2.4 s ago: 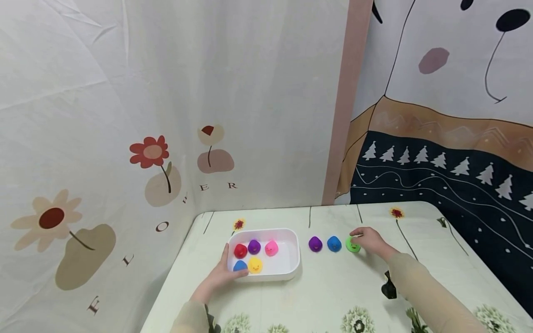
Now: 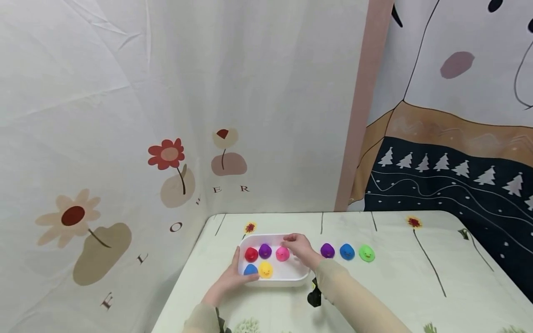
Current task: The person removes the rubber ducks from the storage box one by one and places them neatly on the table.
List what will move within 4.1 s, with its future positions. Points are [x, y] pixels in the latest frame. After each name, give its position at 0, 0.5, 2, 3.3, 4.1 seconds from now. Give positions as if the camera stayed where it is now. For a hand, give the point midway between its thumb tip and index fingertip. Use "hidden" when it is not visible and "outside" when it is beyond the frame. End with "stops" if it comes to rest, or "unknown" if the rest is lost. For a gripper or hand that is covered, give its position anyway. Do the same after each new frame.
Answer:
right hand: [275, 243] [272, 248] [274, 257] [273, 255] [279, 249]

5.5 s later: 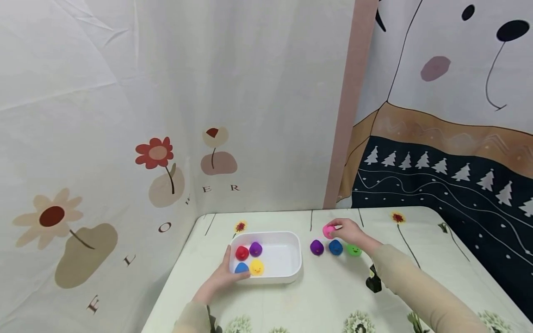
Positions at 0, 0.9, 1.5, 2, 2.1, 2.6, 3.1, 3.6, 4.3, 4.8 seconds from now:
pink rubber duck: [329, 231] [354, 232] [366, 237] [370, 243] [370, 244] [372, 246] stops
right hand: [322, 231] [347, 231] [360, 236] [364, 241] [365, 242] [366, 245] [367, 247] [360, 236] [315, 231] [283, 237]

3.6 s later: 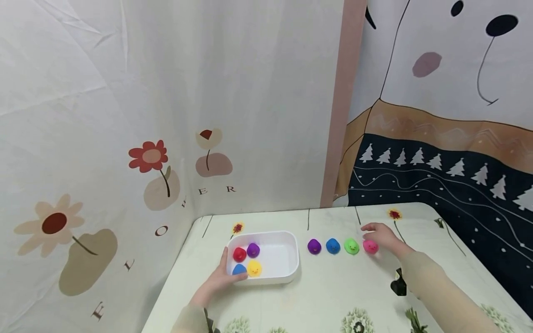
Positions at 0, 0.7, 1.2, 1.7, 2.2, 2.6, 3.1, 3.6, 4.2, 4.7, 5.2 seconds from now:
yellow rubber duck: [254, 268] [254, 268] [254, 268] [254, 268] [254, 268] [254, 268] [254, 269] [256, 268] [263, 257] [268, 252] [276, 250]
right hand: [357, 234] [311, 230] [280, 238] [261, 247] [249, 257] [246, 263] [245, 269] [248, 268] [253, 257] [259, 253] [268, 250]

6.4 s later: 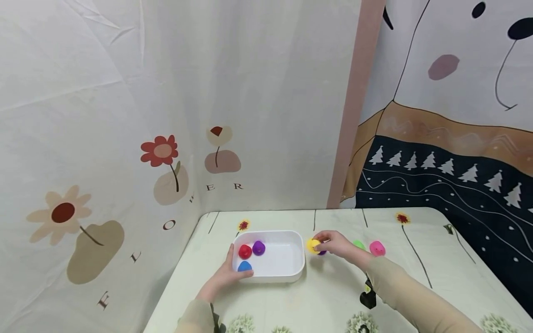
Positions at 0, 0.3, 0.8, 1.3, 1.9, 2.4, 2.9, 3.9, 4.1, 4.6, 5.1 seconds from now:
yellow rubber duck: [313, 246] [317, 249] [322, 258] [323, 263] stops
right hand: [306, 245] [309, 249] [314, 258] [316, 262] [314, 265] [314, 264] [300, 250] [269, 240] [264, 240] [254, 244] [252, 248]

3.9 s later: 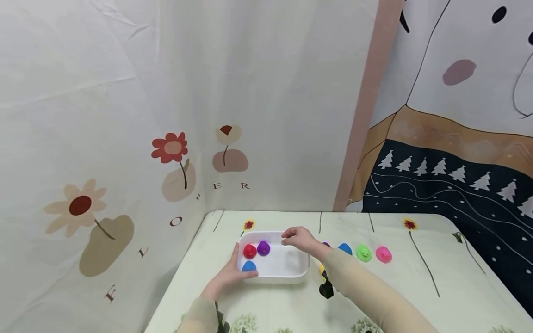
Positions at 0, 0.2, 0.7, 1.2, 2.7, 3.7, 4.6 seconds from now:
purple rubber duck: [263, 248] [263, 248] [263, 248] [263, 248] [265, 248] [273, 247] [281, 246]
right hand: [275, 241] [269, 241] [259, 245] [257, 248] [256, 252] [264, 251] [274, 251]

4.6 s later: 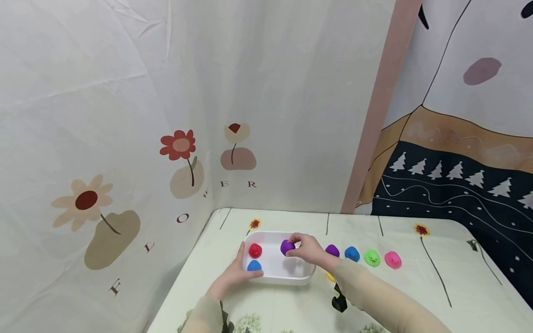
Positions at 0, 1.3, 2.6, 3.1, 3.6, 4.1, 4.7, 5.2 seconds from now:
purple rubber duck: [287, 247] [319, 247] [351, 263] [355, 271] [355, 272] [355, 274] stops
right hand: [280, 251] [312, 249] [343, 263] [347, 271] [347, 273] [346, 275] [345, 268] [319, 255]

